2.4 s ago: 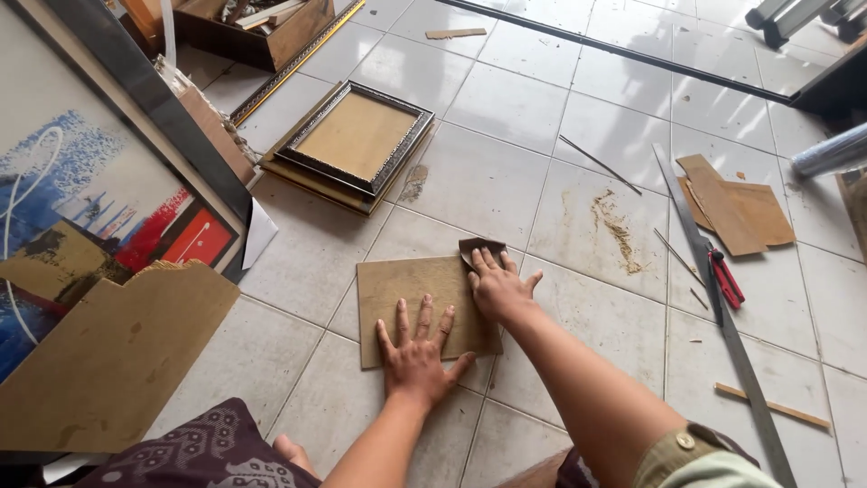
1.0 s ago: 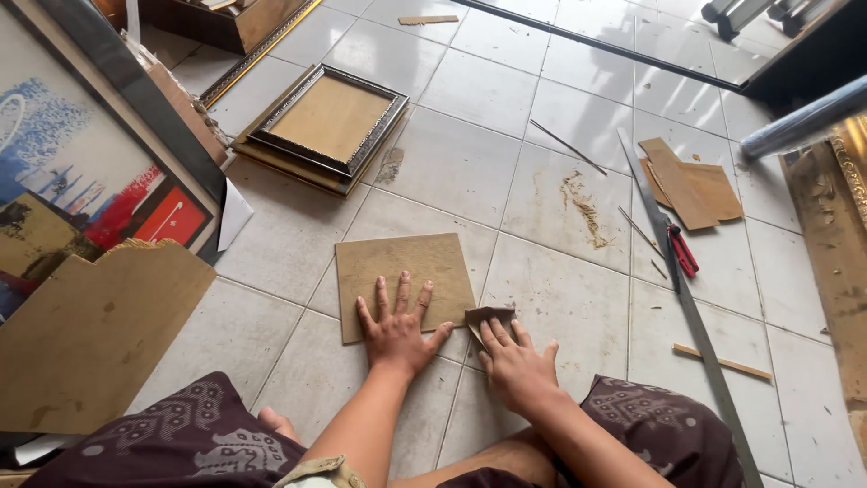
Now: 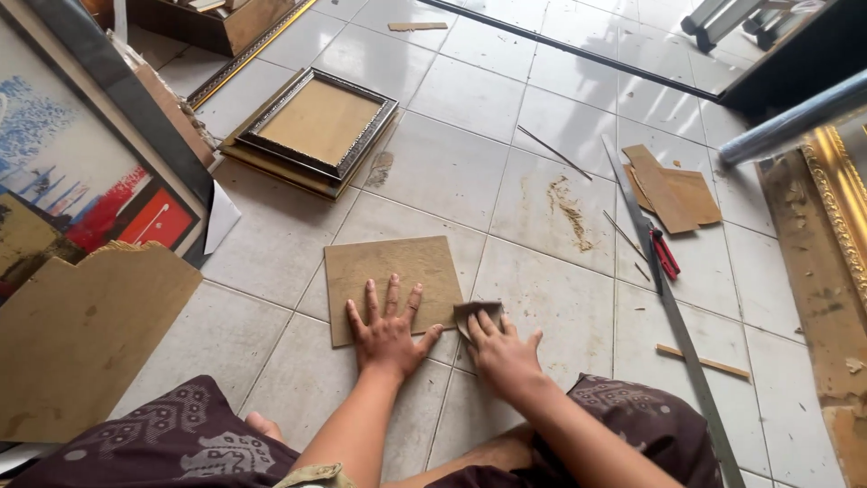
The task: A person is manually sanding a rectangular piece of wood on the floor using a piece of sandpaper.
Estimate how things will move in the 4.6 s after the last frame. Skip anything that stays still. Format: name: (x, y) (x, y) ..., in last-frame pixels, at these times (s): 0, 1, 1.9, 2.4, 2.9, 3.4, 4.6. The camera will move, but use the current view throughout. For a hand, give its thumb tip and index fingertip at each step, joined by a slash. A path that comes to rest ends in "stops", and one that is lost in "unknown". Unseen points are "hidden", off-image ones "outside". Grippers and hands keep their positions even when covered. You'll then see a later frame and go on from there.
dark folded sandpaper: (477, 316) (473, 304) (464, 277) (534, 290) (528, 280) (467, 268) (493, 293)
left hand: (440, 328)/(419, 288) (441, 327)/(419, 287) (440, 326)/(419, 288) (425, 362)/(398, 308) (384, 306)/(346, 289) (439, 321)/(411, 279) (407, 360)/(409, 312)
right hand: (471, 347)/(471, 320) (469, 334)/(466, 308) (461, 300)/(458, 279) (526, 309)/(525, 296) (526, 305)/(524, 289) (449, 292)/(451, 266) (480, 316)/(482, 292)

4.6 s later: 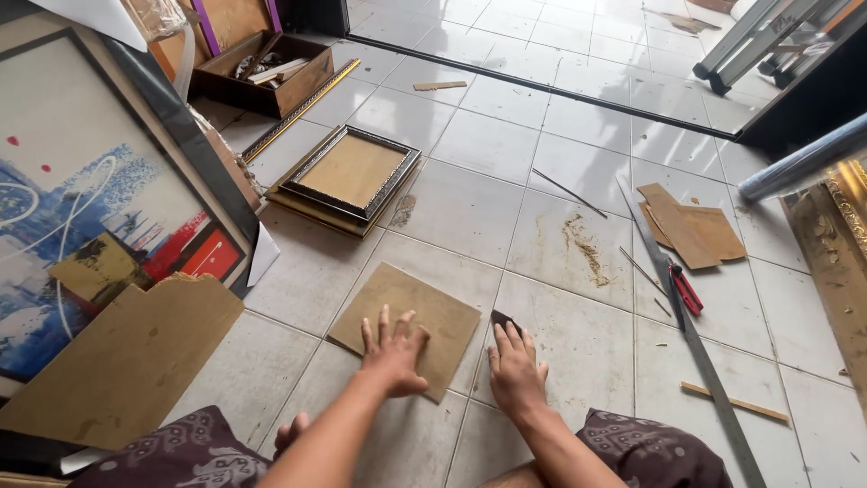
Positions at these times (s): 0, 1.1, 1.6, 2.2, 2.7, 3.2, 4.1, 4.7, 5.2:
rectangular tan wooden board: (405, 329) (409, 335) (411, 336) (413, 333) (406, 287) (402, 323) (398, 330) stops
dark folded sandpaper: (505, 324) (476, 321) (461, 285) (485, 345) (493, 321) (499, 306) (464, 265) (487, 346) (456, 267)
left hand: (422, 387)/(425, 342) (453, 398)/(442, 345) (454, 389)/(439, 347) (397, 331)/(361, 328) (385, 277)/(381, 287) (401, 362)/(431, 339) (448, 350)/(432, 312) stops
right hand: (492, 346)/(496, 324) (456, 348)/(459, 323) (445, 307)/(446, 284) (474, 370)/(472, 352) (494, 336)/(491, 327) (499, 324)/(496, 311) (446, 285)/(447, 267) (467, 376)/(467, 349) (441, 283)/(440, 266)

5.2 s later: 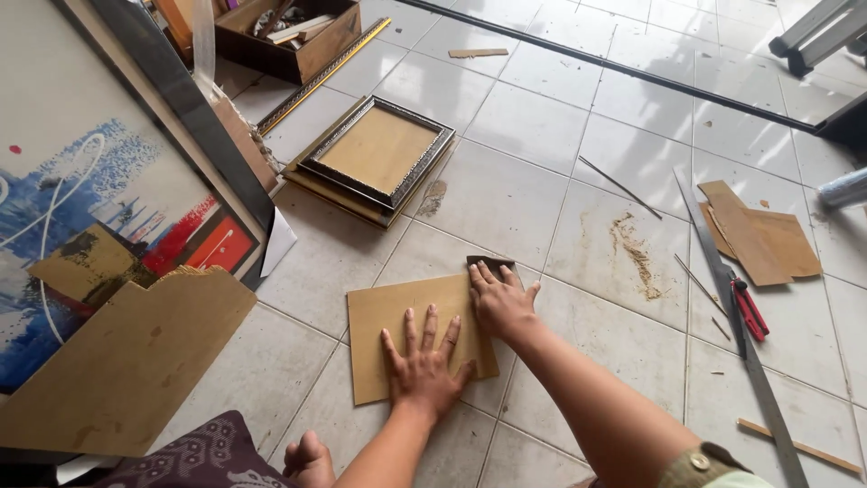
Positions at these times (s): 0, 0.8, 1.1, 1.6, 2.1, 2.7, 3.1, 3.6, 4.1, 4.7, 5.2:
dark folded sandpaper: (490, 268) (489, 290) (490, 300) (497, 317) (500, 320) (488, 285) (499, 335) (492, 296) (502, 340) (489, 285) (502, 344)
right hand: (473, 286)/(471, 265) (460, 318)/(471, 292) (457, 331)/(473, 298) (462, 348)/(478, 312) (471, 350)/(480, 322) (458, 311)/(471, 278) (457, 371)/(478, 331) (461, 323)/(476, 290) (460, 378)/(481, 337) (459, 309)/(471, 278) (468, 375)/(481, 344)

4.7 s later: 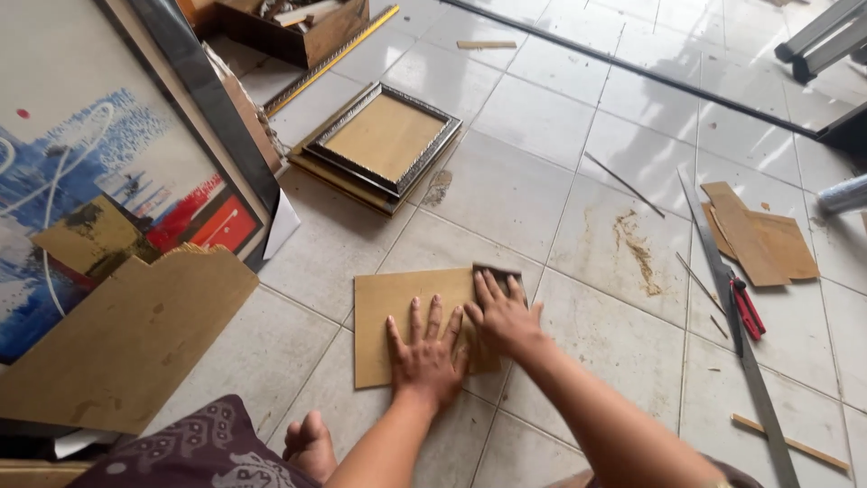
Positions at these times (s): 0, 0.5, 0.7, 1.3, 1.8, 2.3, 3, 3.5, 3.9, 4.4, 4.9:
rectangular tan wooden board: (424, 325) (421, 326) (422, 325) (421, 324) (418, 339) (388, 322) (420, 317) (421, 315) (434, 317) (430, 315) (426, 315)
dark folded sandpaper: (497, 279) (510, 338) (518, 379) (491, 268) (544, 380) (531, 341) (465, 291) (480, 344) (478, 303) (473, 285) (486, 336)
left hand: (469, 345)/(460, 307) (467, 349)/(459, 311) (467, 348)/(458, 311) (465, 347)/(458, 310) (484, 352)/(460, 335) (443, 371)/(468, 356) (454, 354)/(448, 309) (461, 340)/(438, 298) (467, 353)/(450, 305) (465, 353)/(449, 307) (461, 349)/(449, 309)
right hand: (467, 302)/(479, 271) (475, 368)/(488, 337) (479, 413)/(495, 380) (461, 290)/(473, 267) (502, 425)/(524, 369) (547, 364)/(534, 354) (457, 312)/(461, 289) (470, 370)/(475, 337) (472, 322)/(474, 295) (467, 301)/(469, 280) (475, 351)/(478, 327)

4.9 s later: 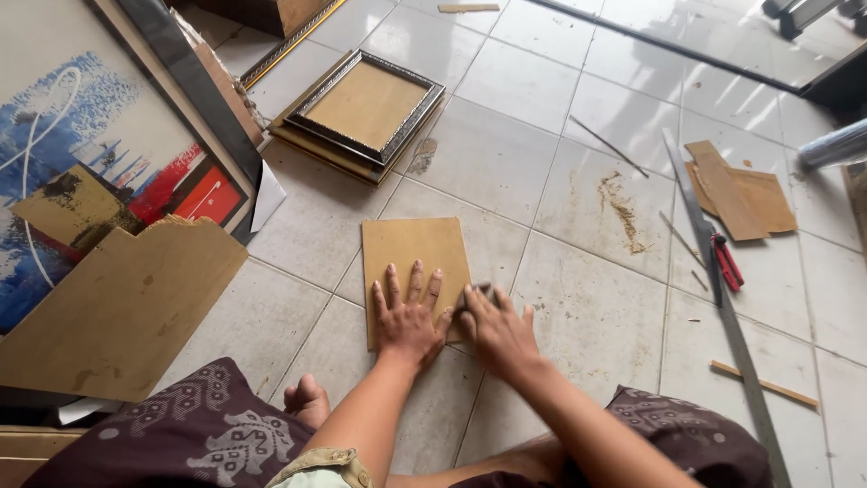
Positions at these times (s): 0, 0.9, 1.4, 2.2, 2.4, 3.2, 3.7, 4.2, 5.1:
rectangular tan wooden board: (416, 281) (419, 281) (420, 281) (414, 278) (415, 281) (412, 276) (415, 277) (415, 277) (401, 289)
dark folded sandpaper: (475, 298) (476, 336) (452, 216) (470, 310) (455, 250) (471, 315) (441, 211) (466, 329) (526, 295)
left hand: (451, 312)/(439, 274) (445, 309)/(439, 272) (446, 310)/(439, 274) (445, 299)/(428, 263) (444, 301)/(431, 266) (439, 299)/(431, 267) (441, 299)/(432, 266) (446, 301)/(432, 266) (452, 316)/(419, 284)
right hand: (465, 312)/(468, 290) (466, 364)/(474, 326) (447, 232)/(452, 210) (466, 328)/(470, 300) (452, 262)/(455, 240) (473, 330)/(474, 308) (444, 223)/(447, 206) (486, 347)/(474, 327) (527, 325)/(525, 319)

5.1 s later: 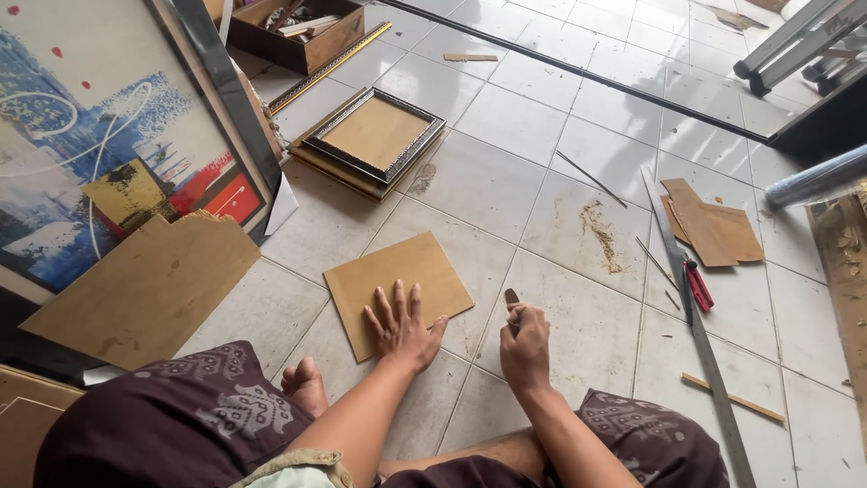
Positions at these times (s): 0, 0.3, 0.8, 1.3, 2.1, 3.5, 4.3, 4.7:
dark folded sandpaper: (512, 302) (493, 313) (471, 247) (486, 306) (494, 304) (486, 271) (490, 316) (473, 246)
right hand: (512, 330)/(511, 324) (459, 324)/(468, 301) (438, 260)/(448, 238) (448, 320)/(460, 295) (459, 317)/(468, 295) (452, 278)/(463, 260) (455, 330)/(465, 306) (440, 254)/(450, 236)

